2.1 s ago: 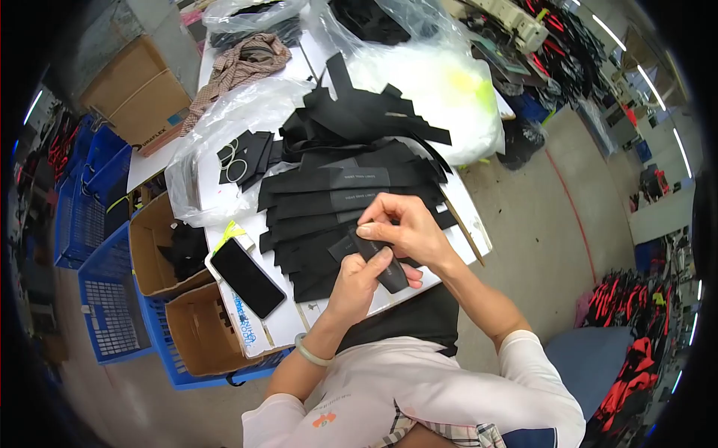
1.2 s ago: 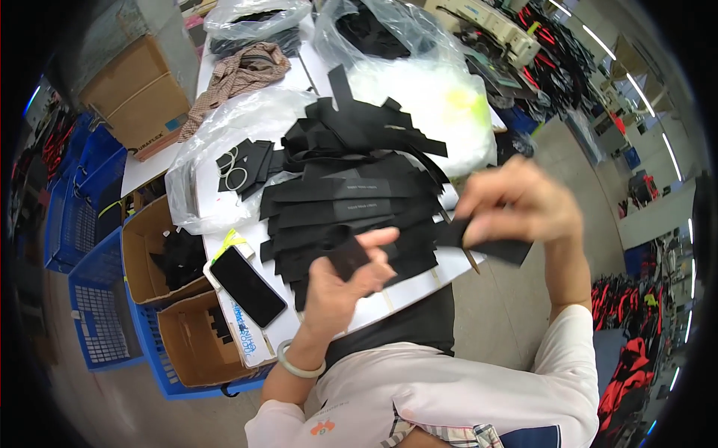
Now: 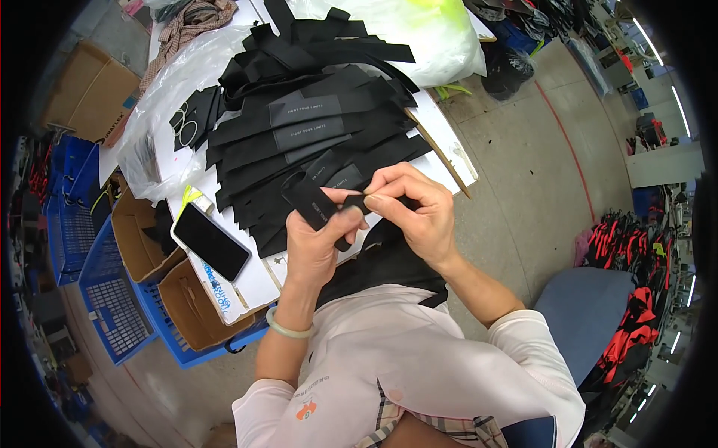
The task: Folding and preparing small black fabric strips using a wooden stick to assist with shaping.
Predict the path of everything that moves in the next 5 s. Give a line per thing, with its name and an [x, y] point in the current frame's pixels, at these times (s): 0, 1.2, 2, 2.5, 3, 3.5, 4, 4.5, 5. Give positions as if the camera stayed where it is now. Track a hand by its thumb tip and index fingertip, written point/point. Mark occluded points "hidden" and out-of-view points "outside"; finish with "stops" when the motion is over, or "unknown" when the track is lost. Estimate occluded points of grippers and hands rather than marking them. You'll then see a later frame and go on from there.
black fabric sleeve with printed text: [314, 207] [294, 198] [284, 163] [264, 192] [302, 198] [243, 189] [287, 188] [288, 184] [292, 176]
long black fabric strip: [387, 213] [353, 211] [345, 235] [357, 200] [380, 201] [361, 210] [344, 203] [333, 212] [343, 225]
left hand: [357, 208]/[360, 201] [296, 172]/[310, 176] [306, 165]/[310, 159] [239, 166]/[257, 175] [352, 207]/[354, 191] [304, 188]/[305, 181] [260, 159]/[297, 178] [286, 162]/[309, 171] [303, 162]/[319, 158]
right hand: [373, 204]/[378, 203] [368, 225]/[376, 222] [352, 249]/[326, 225] [344, 211]/[336, 182] [367, 204]/[367, 189] [359, 230]/[361, 217] [363, 218]/[371, 214] [353, 225]/[359, 223] [346, 238]/[327, 207]

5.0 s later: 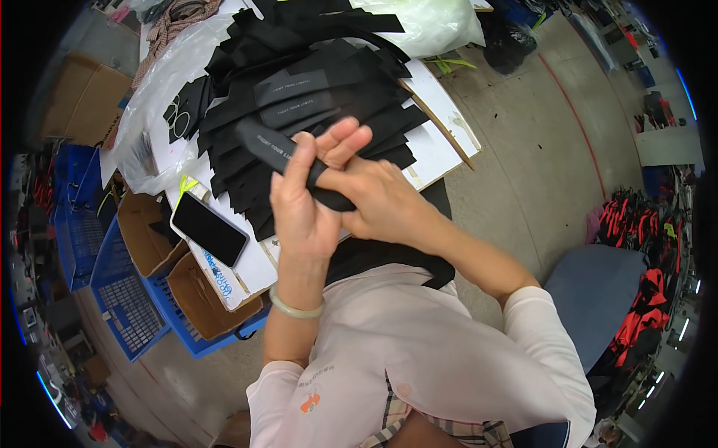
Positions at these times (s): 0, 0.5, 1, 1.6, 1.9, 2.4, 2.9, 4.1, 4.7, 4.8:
black fabric sleeve with printed text: [278, 151] [282, 169] [310, 167] [348, 191] [352, 201] [348, 198] [365, 218] [324, 133] [325, 125] [323, 121]
long black fabric strip: [337, 199] [331, 200] [349, 203] [375, 195] [390, 208] [378, 196] [355, 168] [320, 134] [316, 127] [315, 123]
left hand: [289, 137]/[305, 132] [282, 138]/[295, 147] [331, 153]/[349, 151] [368, 186]/[339, 182] [367, 186]/[334, 192] [376, 184]/[346, 189] [384, 181]/[390, 206] [296, 125]/[311, 113] [292, 131]/[304, 129] [291, 128]/[305, 130]
right hand: [340, 214]/[319, 182] [335, 213]/[340, 201] [341, 225]/[330, 203] [358, 224]/[351, 175] [358, 228]/[351, 196] [364, 218]/[361, 185] [345, 107]/[358, 111] [378, 188]/[389, 194] [398, 121]/[402, 120] [394, 108]/[398, 105]

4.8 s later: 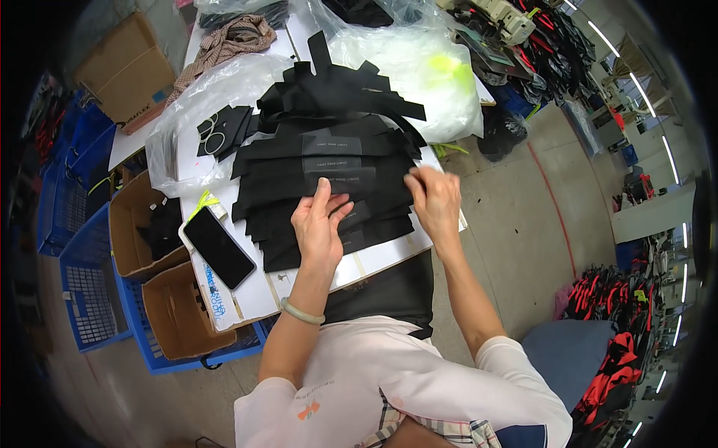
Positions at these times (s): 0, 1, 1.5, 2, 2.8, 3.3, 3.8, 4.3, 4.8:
black fabric sleeve with printed text: [340, 180] [329, 146] stops
long black fabric strip: [333, 180] [328, 144] stops
black fabric sleeve with printed text: hidden [221, 123] [217, 102] [338, 170] [369, 206] [375, 211] [389, 224] [412, 209] [397, 230]
left hand: [323, 180]/[331, 184] [240, 134]/[231, 135] [218, 118]/[219, 121] [337, 185]/[338, 182] [355, 203]/[365, 201] [366, 210]/[371, 205] [375, 212]/[372, 208] [402, 217]/[403, 202] [386, 222]/[388, 220]

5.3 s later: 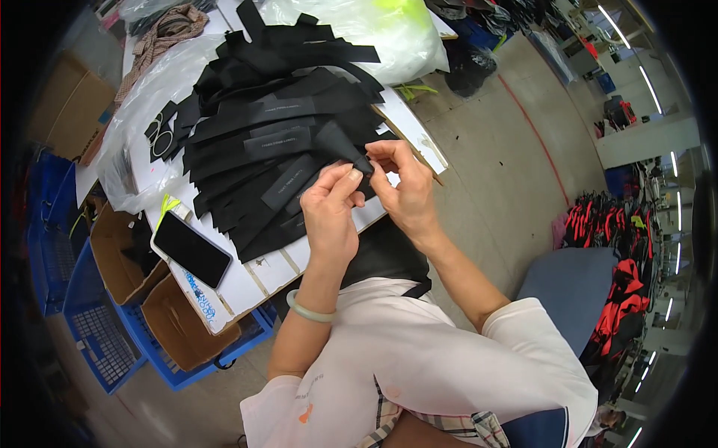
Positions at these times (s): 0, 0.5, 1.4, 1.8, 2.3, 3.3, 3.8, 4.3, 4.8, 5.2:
black fabric sleeve with printed text: [343, 149] [350, 156] [341, 192] [334, 193] [331, 175] [310, 159] [314, 179] [335, 167] [337, 174] [342, 180]
left hand: [354, 172]/[360, 166] [333, 156]/[346, 160] [318, 168]/[327, 191] [309, 169]/[320, 190] [321, 179]/[327, 171] [289, 169]/[295, 166] [296, 179]/[302, 171] [314, 188]/[330, 167] [327, 186]/[337, 167] [316, 186]/[330, 166]
right hand: [374, 166]/[372, 154] [362, 167]/[358, 140] [358, 185]/[337, 167] [346, 190]/[327, 169] [345, 176]/[334, 158] [340, 157]/[338, 153] [323, 184]/[331, 186] [354, 166]/[357, 138] [364, 155]/[364, 146] [366, 182]/[357, 175]

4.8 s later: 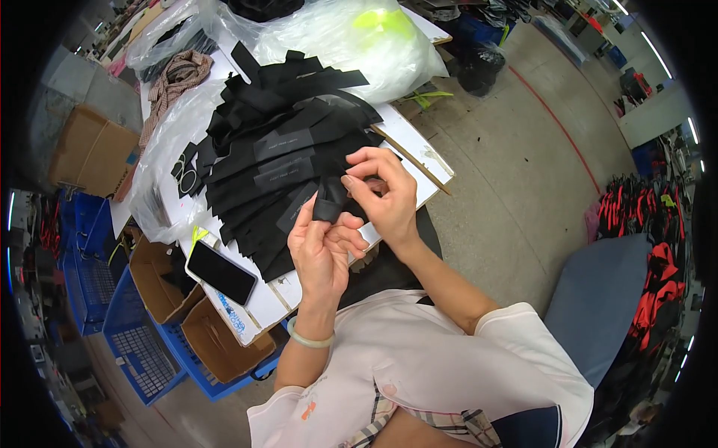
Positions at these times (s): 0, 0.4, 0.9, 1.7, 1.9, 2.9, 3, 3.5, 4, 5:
black fabric sleeve with printed text: [332, 199] [336, 204] [367, 185] [463, 197] [439, 164] [492, 140] [488, 144] [424, 149] [344, 191] [291, 166]
wooden stick: [411, 159] [411, 159] [411, 159] hidden hidden hidden hidden hidden [401, 154] [382, 208]
left hand: [324, 211]/[333, 192] [315, 212]/[326, 192] [336, 154]/[366, 142] [483, 173]/[491, 181] [447, 118]/[442, 148] [498, 120]/[497, 141] [498, 123]/[494, 141] [442, 130]/[439, 153] [320, 162]/[342, 189] [308, 143]/[321, 177]
right hand: [354, 179]/[353, 170] [356, 204]/[348, 199] [378, 206]/[370, 221] [448, 211]/[463, 220] [431, 181]/[428, 204] [490, 158]/[486, 161] [482, 167]/[479, 168] [444, 192]/[434, 180] [427, 179]/[429, 170] [445, 241]/[438, 223]

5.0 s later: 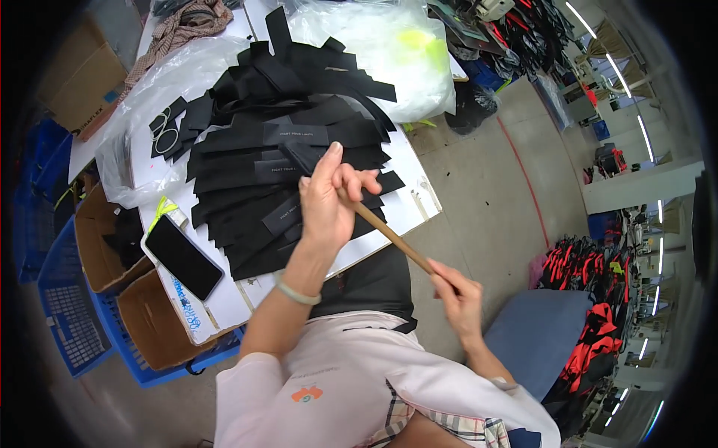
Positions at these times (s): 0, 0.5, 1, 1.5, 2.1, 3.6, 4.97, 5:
black fabric sleeve with printed text: [309, 162] [305, 163] [264, 174] [309, 182] [369, 231] [278, 242] [358, 164] [349, 172]
wooden stick: [387, 232] [307, 160] [295, 194] [414, 198] [415, 175] [415, 175] hidden hidden
long black fabric strip: [365, 103] [365, 103] [365, 103] [365, 103] [365, 103] [369, 106] [411, 187] [402, 191]
left hand: [335, 143]/[340, 185] [328, 149]/[335, 197] [315, 174]/[316, 214] [341, 198]/[343, 212] [388, 256]/[401, 273] [296, 239]/[310, 225] [390, 171]/[392, 181] [383, 177]/[385, 187]
right hand: [436, 275]/[432, 257] [387, 250]/[380, 230] [382, 270]/[368, 252] [447, 248]/[448, 239] [370, 205]/[369, 202] [393, 134]/[395, 132] [397, 204]/[418, 177] [393, 211]/[412, 182]

